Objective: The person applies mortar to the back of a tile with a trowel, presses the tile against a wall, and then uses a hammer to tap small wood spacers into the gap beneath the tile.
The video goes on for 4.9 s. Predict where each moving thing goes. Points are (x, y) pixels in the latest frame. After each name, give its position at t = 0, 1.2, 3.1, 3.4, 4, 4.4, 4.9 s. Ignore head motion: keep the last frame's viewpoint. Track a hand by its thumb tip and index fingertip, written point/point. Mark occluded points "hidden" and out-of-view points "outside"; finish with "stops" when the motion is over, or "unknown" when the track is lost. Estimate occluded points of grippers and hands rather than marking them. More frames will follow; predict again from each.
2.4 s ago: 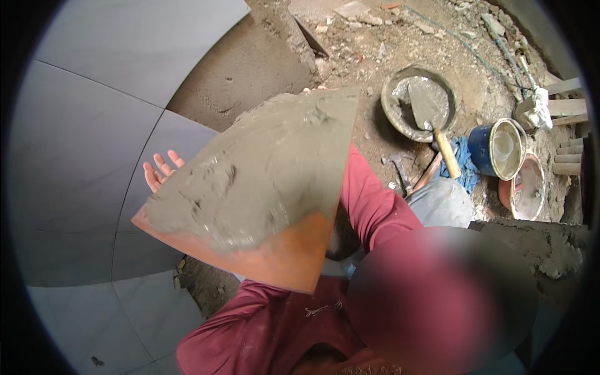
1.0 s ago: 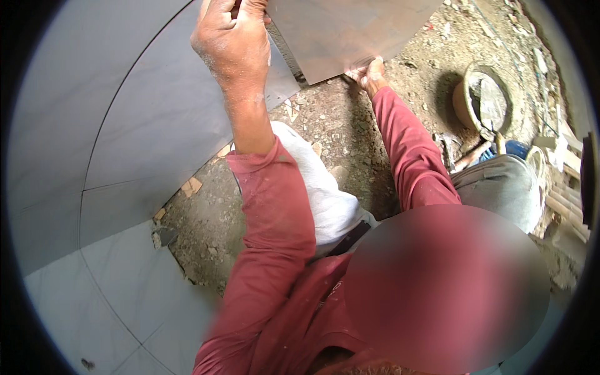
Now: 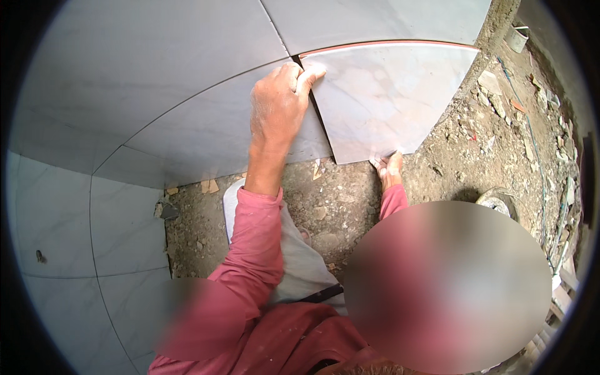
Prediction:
large grey ceramic tile: (384, 98) (366, 103) (397, 105) (387, 102) (362, 98) (383, 98) (374, 108)
left hand: (317, 72)/(301, 78) (301, 84)/(300, 108) (351, 153)/(358, 154) (350, 154)/(360, 154) (363, 156)/(360, 150) (362, 152)/(358, 151) (353, 151)/(356, 152)
right hand: (400, 149)/(388, 149) (394, 143)/(380, 146) (395, 124)/(414, 126) (440, 85)/(473, 85) (413, 63)/(450, 59) (454, 99)/(478, 95) (435, 119)/(461, 116)

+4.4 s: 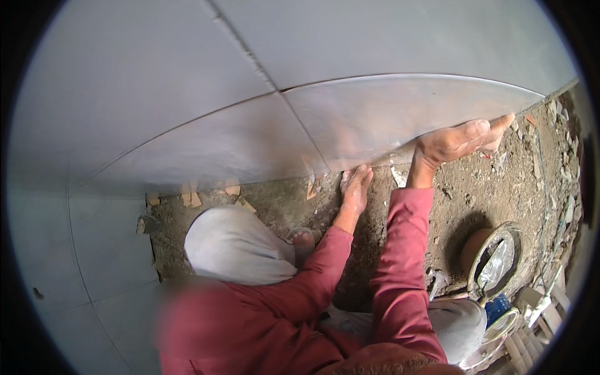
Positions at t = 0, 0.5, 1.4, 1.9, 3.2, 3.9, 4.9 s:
large grey ceramic tile: (394, 112) (377, 116) (367, 107) (336, 97) (352, 89) (346, 77) (331, 70)
left hand: (361, 168)/(356, 165) (351, 167)/(354, 165) (355, 173)/(352, 162) (340, 170)/(348, 166) (346, 167)/(356, 162) (338, 167)/(346, 153) (333, 161)/(339, 153)
right hand: (492, 142)/(517, 137) (462, 158)/(491, 157) (443, 128)/(483, 119) (437, 125)/(474, 116) (512, 255)/(515, 253) (416, 320)/(420, 321) (476, 341)/(473, 342)

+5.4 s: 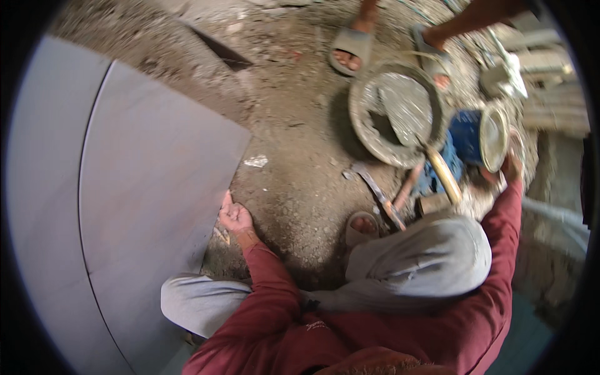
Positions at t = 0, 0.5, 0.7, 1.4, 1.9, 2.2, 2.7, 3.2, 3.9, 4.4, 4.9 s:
large grey ceramic tile: (155, 164) (159, 181) (162, 185) (196, 144) (212, 134) (183, 154) (186, 141) (197, 127) (193, 143) (191, 167) (177, 158)
left hand: (225, 204)/(226, 192) (233, 207)/(231, 194) (236, 206)/(236, 195) (238, 202)/(233, 197) (241, 198)/(238, 193) (242, 194)/(238, 191) (235, 195)/(237, 188) (232, 193)/(235, 184) (231, 197)/(234, 190) (237, 200)/(233, 192) (241, 189)/(240, 179)
right hand: (512, 147)/(503, 145) (511, 158)/(506, 157) (521, 155)/(518, 156) (301, 132)/(308, 123) (165, 75)/(186, 56) (128, 101)/(159, 64) (133, 95)/(166, 54) (189, 182)/(210, 115) (208, 178)/(216, 132) (380, 182)/(384, 176) (416, 199)/(425, 196)

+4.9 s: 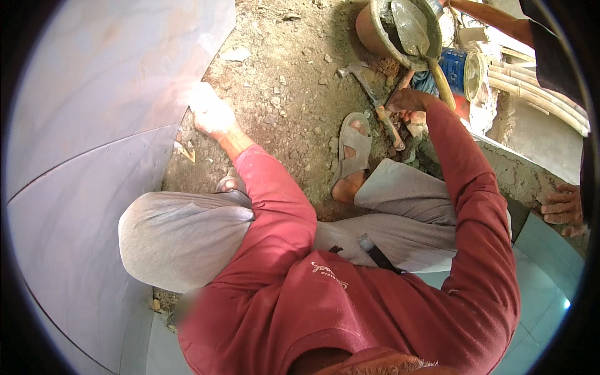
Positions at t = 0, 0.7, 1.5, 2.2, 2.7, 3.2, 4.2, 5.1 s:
large grey ceramic tile: (117, 70) (119, 42) (120, 52) (132, 62) (144, 34) (156, 31) (171, 25) (145, 34)
rubber mallet with wooden handle: (404, 82) (418, 81) (330, 4) (315, 54) (291, 46) (274, 50) (318, 43) (258, 88)
left hand: (195, 101)/(193, 89) (196, 102)/(189, 93) (190, 107)/(187, 97) (202, 110)/(186, 97) (202, 110)/(186, 97) (201, 111)/(187, 99) (203, 105)/(189, 96) (205, 106)/(188, 96)
right hand: (390, 109)/(396, 108) (395, 86)/(405, 85) (321, 31)/(316, 25) (328, 51)/(318, 48) (300, 46)/(285, 44) (276, 47)/(281, 47) (315, 35)/(326, 27) unknown

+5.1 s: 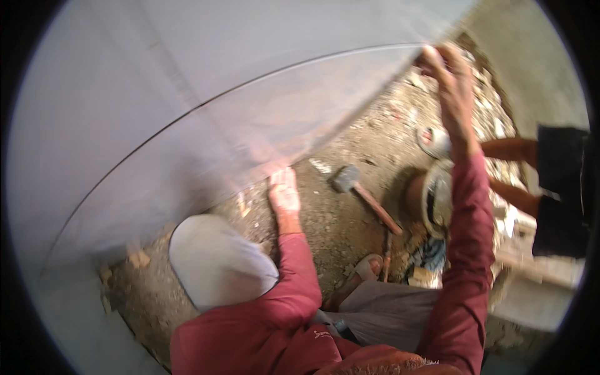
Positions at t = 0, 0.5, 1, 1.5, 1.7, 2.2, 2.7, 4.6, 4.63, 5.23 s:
large grey ceramic tile: (305, 108) (324, 95) (328, 97) (330, 100) (329, 100) (316, 90) (275, 115) (265, 88) (266, 88) (271, 90)
right hand: (430, 48)/(423, 54) (436, 49)/(426, 54) (408, 47)/(410, 61) (412, 43)/(406, 51) (412, 44)/(408, 47) (389, 102)/(394, 93) (340, 153)/(335, 153) (427, 131)/(435, 132) (428, 131)/(436, 132) (404, 131)/(405, 127)

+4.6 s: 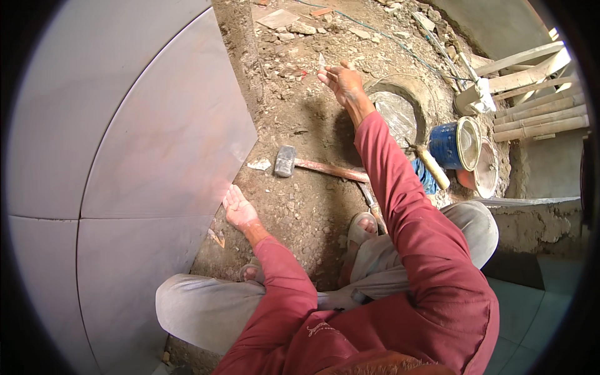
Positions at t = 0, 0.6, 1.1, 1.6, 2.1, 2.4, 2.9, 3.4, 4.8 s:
large grey ceramic tile: (173, 136) (179, 134) (204, 122) (223, 120) (214, 124) (199, 136) (184, 148) (164, 173) (213, 127)
left hand: (236, 202)/(225, 192) (235, 203)/(226, 192) (238, 205)/(229, 195) (240, 200)/(230, 192) (241, 202)/(230, 191) (235, 201)/(228, 191) (225, 203)/(226, 190) (234, 188)/(235, 178) (247, 189)/(236, 176)
right hand: (330, 68)/(343, 62) (307, 85)/(308, 79) (266, 127)/(261, 142) (259, 126)/(258, 142) (264, 131)/(256, 141) (261, 131)/(253, 143) (256, 133)/(248, 146) (256, 134)/(253, 144) (264, 129)/(258, 144)

